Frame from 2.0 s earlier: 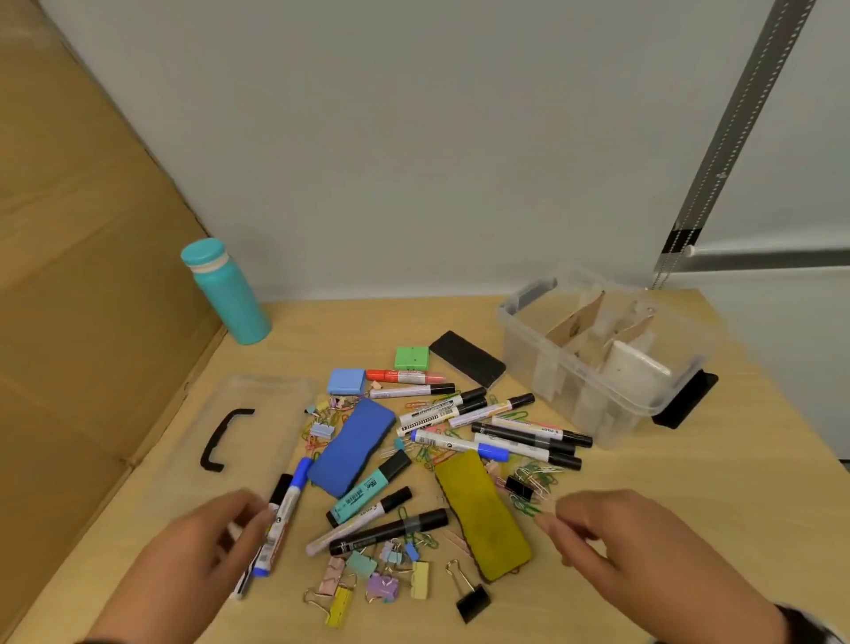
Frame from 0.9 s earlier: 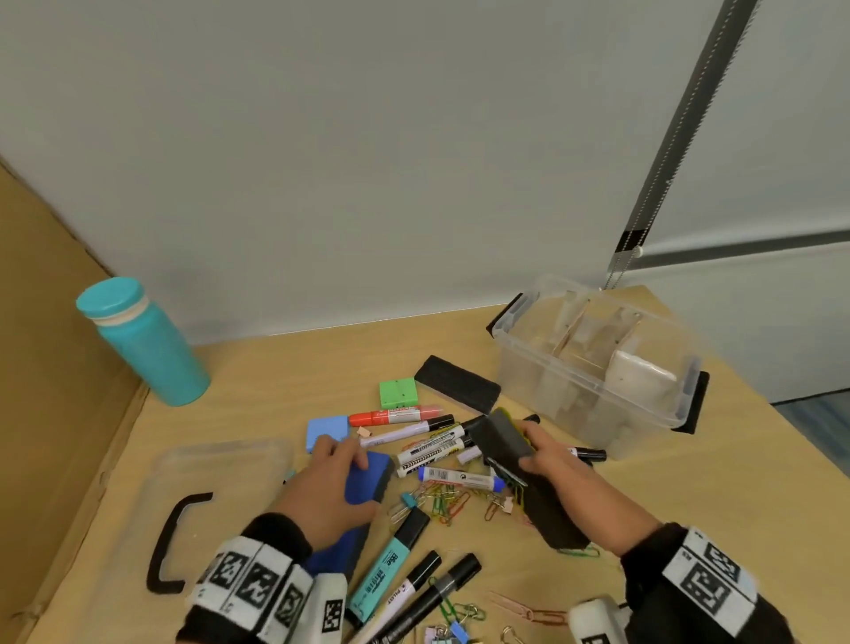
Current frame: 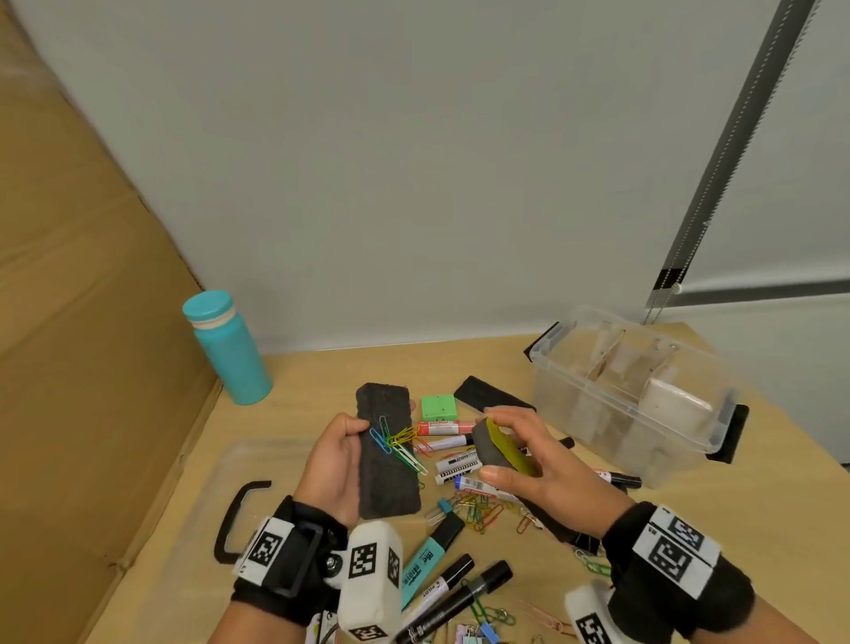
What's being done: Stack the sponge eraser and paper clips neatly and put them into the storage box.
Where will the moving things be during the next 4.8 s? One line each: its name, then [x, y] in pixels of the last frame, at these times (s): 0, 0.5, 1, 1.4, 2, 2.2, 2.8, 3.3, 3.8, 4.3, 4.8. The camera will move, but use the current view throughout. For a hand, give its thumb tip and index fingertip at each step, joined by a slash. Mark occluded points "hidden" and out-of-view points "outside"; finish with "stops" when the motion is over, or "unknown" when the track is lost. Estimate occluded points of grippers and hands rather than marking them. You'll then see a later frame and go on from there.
blue sponge eraser: [388, 450] [409, 443] [405, 455] [414, 452] [423, 459] [412, 457] [406, 457] [424, 469] [377, 468] [421, 466] [406, 457]
yellow sponge eraser: [521, 471] [504, 490] [502, 489] [473, 467] [496, 455] [523, 470] [509, 488] [456, 461] [516, 482] [478, 463] [442, 462]
blue paper clip: [380, 441] [401, 434] [400, 445] [411, 440] [420, 448] [409, 446] [405, 448] [429, 455] hidden hidden hidden
white paper clip: hidden hidden hidden hidden hidden hidden hidden hidden hidden [488, 451] [452, 439]
large yellow paper clip: hidden hidden hidden hidden hidden hidden hidden hidden hidden [473, 489] [446, 483]
green paper clip: hidden hidden hidden hidden hidden hidden hidden hidden hidden [475, 457] [440, 446]
left hand: [368, 419]/[411, 411] [391, 412]/[434, 404] [393, 423]/[429, 416] [402, 420]/[430, 408] [415, 427]/[444, 411] [402, 424]/[428, 408] [395, 427]/[420, 410] [420, 439]/[442, 408] [367, 438]/[390, 427] [425, 442]/[440, 424] [427, 440]/[442, 419]
right hand: [484, 470]/[477, 415] [459, 475]/[443, 437] [461, 486]/[439, 448] [453, 474]/[451, 456] [444, 464]/[435, 441] [465, 476]/[458, 455] [462, 489]/[458, 467] [427, 466]/[429, 450] [474, 463]/[478, 434] [472, 399]/[460, 393] [445, 398]/[442, 378]

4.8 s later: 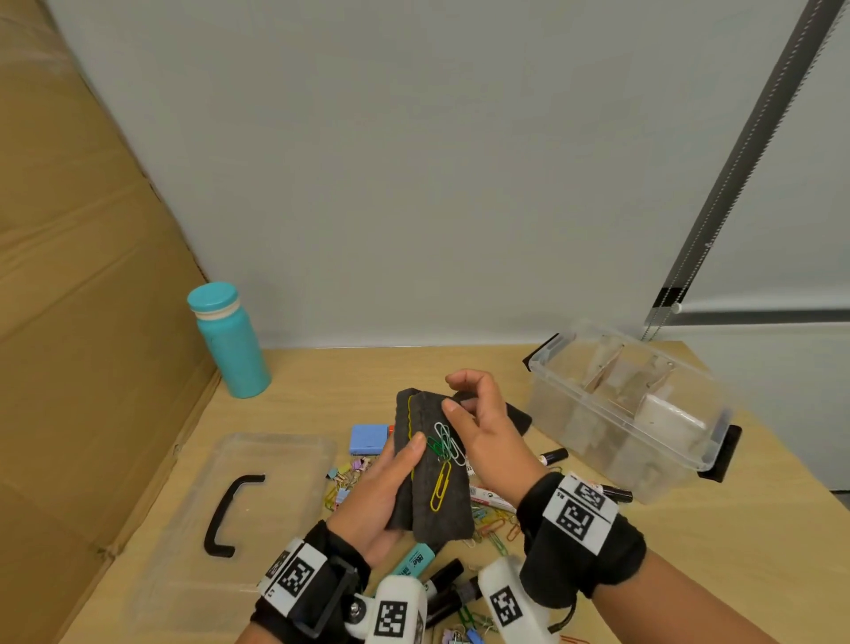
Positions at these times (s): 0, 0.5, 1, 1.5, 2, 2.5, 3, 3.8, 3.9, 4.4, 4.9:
blue sponge eraser: [404, 458] [378, 452] [387, 456] [390, 458] [389, 460] [402, 460] [395, 460] [333, 455] [329, 460] [315, 474] [327, 469]
yellow sponge eraser: [440, 465] [415, 458] [421, 460] [425, 462] [428, 461] [439, 466] [431, 468] [368, 455] [364, 459] [348, 473] [360, 471]
black and pink sponge eraser: [515, 417] [515, 417] [515, 417] [515, 417] [515, 417] [515, 417] [515, 417] [515, 417] [515, 417] [483, 407] [489, 392]
large yellow paper clip: [441, 486] [420, 474] [437, 475] [443, 478] hidden hidden hidden hidden hidden hidden hidden
green paper clip: [437, 449] [415, 441] [426, 444] [430, 447] [432, 448] [443, 451] [434, 451] hidden hidden hidden hidden
left hand: [425, 442]/[440, 423] [402, 438]/[413, 419] [416, 442]/[427, 416] [416, 442]/[429, 416] [413, 441]/[422, 412] [431, 445]/[438, 415] [425, 447]/[429, 417] [359, 428]/[368, 419] [364, 436]/[362, 427] [348, 460]/[346, 441] [364, 452]/[354, 429]
right hand: [446, 402]/[444, 382] [461, 467]/[460, 474] [419, 472]/[430, 447] [438, 476]/[442, 461] [480, 493]/[475, 489] [449, 466]/[453, 469] [456, 458]/[448, 442] [496, 492]/[483, 503] [496, 461]/[490, 469] [496, 424]/[506, 404] [499, 417]/[502, 381]

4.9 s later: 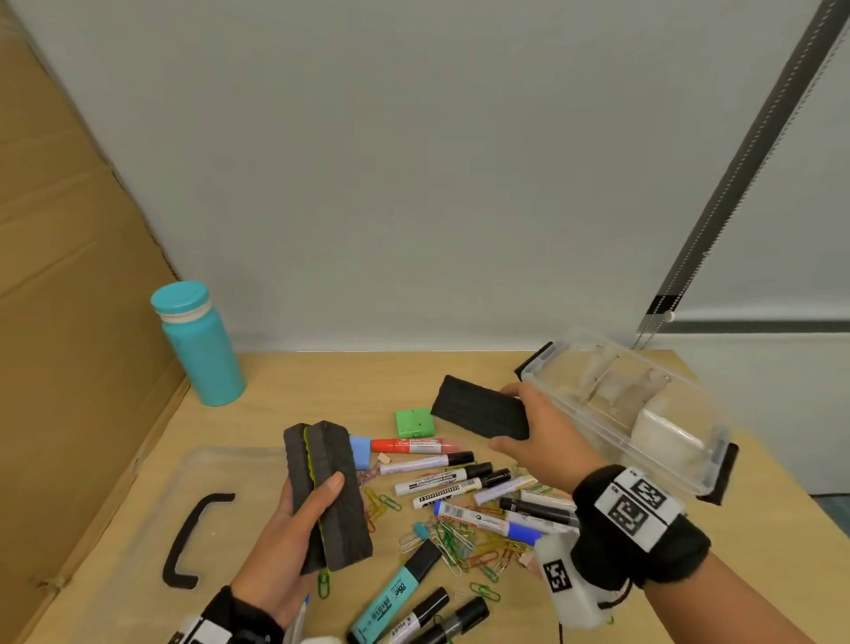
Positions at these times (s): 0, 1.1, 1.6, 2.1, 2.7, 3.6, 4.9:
blue sponge eraser: [301, 494] [559, 467] [571, 418] [580, 380] [619, 314] [543, 380] [541, 377]
yellow sponge eraser: [339, 495] [583, 487] [574, 454] [583, 416] [624, 341] [560, 384] [557, 380]
black and pink sponge eraser: [481, 408] [611, 500] [583, 475] [587, 440] [633, 357] [580, 391] [574, 390]
clear plastic storage box: [628, 418] [628, 418] [628, 418] [628, 418] [606, 433] [597, 425] [605, 422]
left hand: [342, 475]/[333, 447] [604, 539]/[557, 395] [538, 394]/[513, 375] [520, 363]/[520, 372] [541, 360]/[529, 373] [534, 379]/[524, 357] [535, 379]/[525, 356]
right hand: [490, 435]/[494, 395] [585, 439]/[566, 383] [606, 396]/[597, 373] [624, 349]/[613, 332] [639, 287]/[651, 275] [539, 332]/[549, 329] [561, 378]/[563, 353]

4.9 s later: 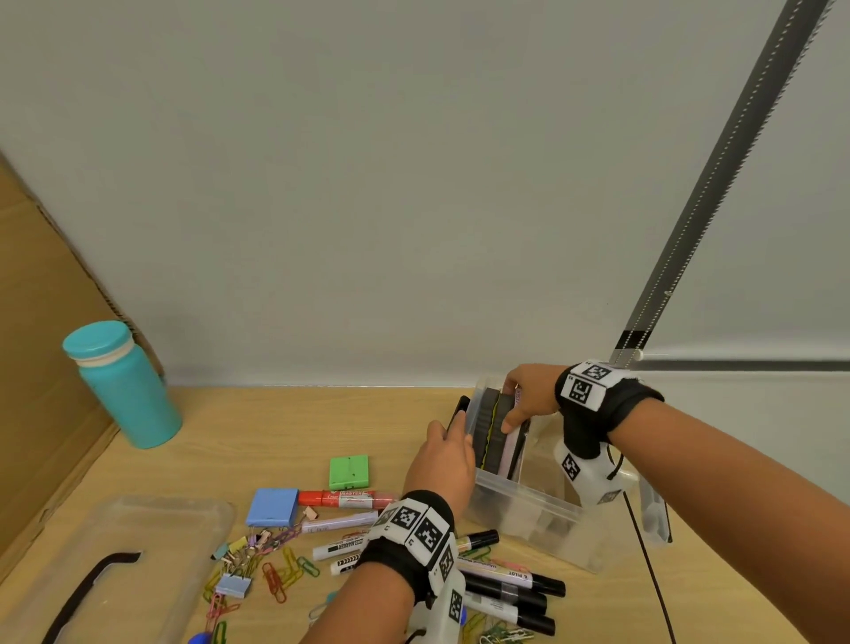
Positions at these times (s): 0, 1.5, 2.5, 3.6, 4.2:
blue sponge eraser: [482, 428] [484, 435] [496, 446] [486, 442] [480, 443]
yellow sponge eraser: [498, 432] [501, 439] [508, 451] [498, 448] [495, 451]
left hand: [468, 433]/[464, 405] [470, 435]/[465, 407] [483, 444]/[489, 415] [480, 446]/[481, 398] [441, 447]/[443, 400]
right hand: [500, 431]/[509, 400] [509, 453]/[522, 409] [495, 414]/[510, 404] [502, 438]/[505, 429] [500, 395]/[487, 388]

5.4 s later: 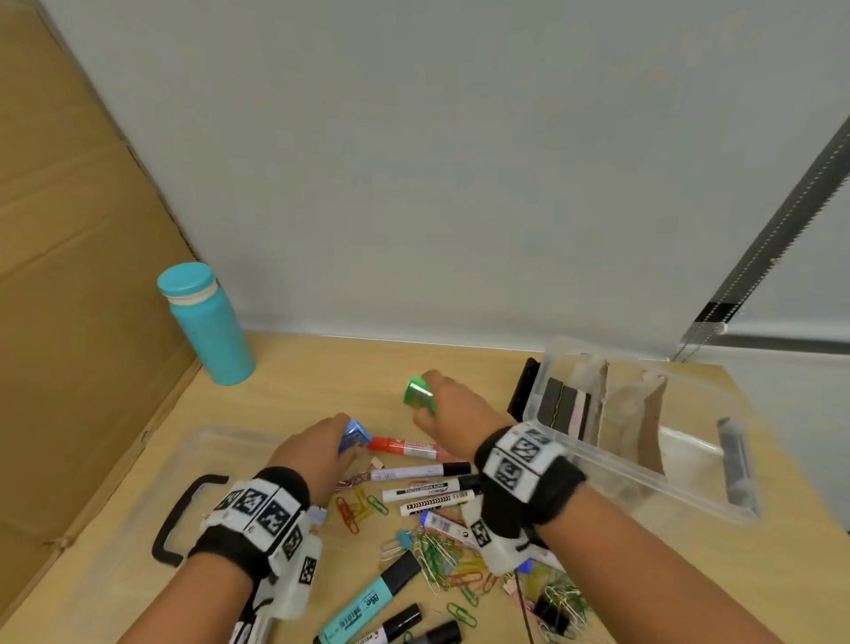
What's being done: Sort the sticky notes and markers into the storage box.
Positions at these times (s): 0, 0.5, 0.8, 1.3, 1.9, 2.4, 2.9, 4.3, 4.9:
green sticky note block: [420, 393] [581, 360] [569, 394] [585, 402] [585, 402] [574, 395] [564, 389] stops
blue sticky note block: [353, 436] [371, 445] [393, 453] [434, 464] [625, 376] [571, 427] [562, 422] stops
clear plastic storage box: [635, 438] [635, 438] [635, 438] [635, 438] [628, 446] [611, 440] [622, 435] [638, 445] [638, 445]
red marker and white marker pair: [412, 459] [412, 459] [412, 459] [412, 459] [412, 459] [412, 459] [412, 459] [435, 460] [423, 455]
black marker and white marker pair: [569, 541] [569, 541] [569, 541] [569, 541] [569, 541] [569, 541] [569, 541] [551, 538] [597, 462]
left hand: [359, 444]/[356, 435] [379, 455]/[380, 440] [402, 462]/[405, 444] [444, 475]/[449, 447] [562, 397]/[557, 352] [552, 406]/[542, 366] [553, 405]/[544, 369] [409, 469]/[407, 452] [400, 462]/[393, 452]
right hand: [417, 410]/[418, 386] [591, 368]/[593, 345] [583, 397]/[588, 377] [584, 374]/[568, 348] [627, 381]/[619, 361] [557, 415]/[568, 415] [579, 400]/[561, 385] [574, 558]/[582, 556] [667, 483]/[630, 458]

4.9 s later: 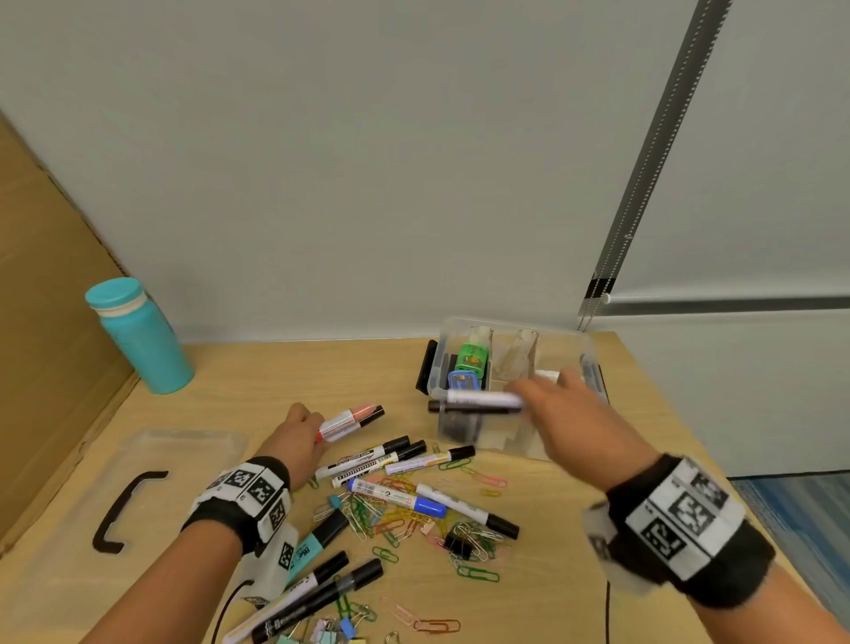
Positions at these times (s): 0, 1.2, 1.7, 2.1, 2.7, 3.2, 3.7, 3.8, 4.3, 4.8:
red marker and white marker pair: [345, 424] [433, 403] [529, 350] [518, 367] [505, 389] stops
black marker and white marker pair: [478, 402] [507, 389] [507, 389] [507, 389] [507, 389] hidden hidden hidden hidden hidden
pair of white whiteboard markers: [369, 461] [369, 461] [369, 461] [369, 461] [394, 455] [386, 452] [369, 457] [369, 457] [368, 441] [372, 427]
white marker with black cap: [466, 510] [466, 510] [466, 510] [466, 510] [466, 510] [451, 499] [423, 449] [423, 452] [473, 445] [573, 298]
slim white marker with black cap: [429, 459] [429, 459] [429, 459] [429, 459] [429, 459] [429, 459] [429, 459] [401, 464] [435, 440] [533, 352]
left hand: [328, 435]/[323, 429] [426, 433]/[423, 401] [512, 377]/[505, 348] [523, 387]/[520, 383] [362, 453]/[364, 437] [371, 464]/[368, 448] [368, 468]/[361, 458] [367, 467]/[360, 458] [350, 453]/[349, 446] [357, 444]/[353, 438]
right hand: [521, 405]/[495, 391] [569, 393]/[589, 364] [572, 391]/[590, 362] [571, 392]/[588, 364] [571, 398]/[577, 373] [478, 506]/[471, 485] [462, 475]/[446, 439] [461, 476]/[447, 443] [474, 463]/[477, 462] [536, 328]/[551, 337]

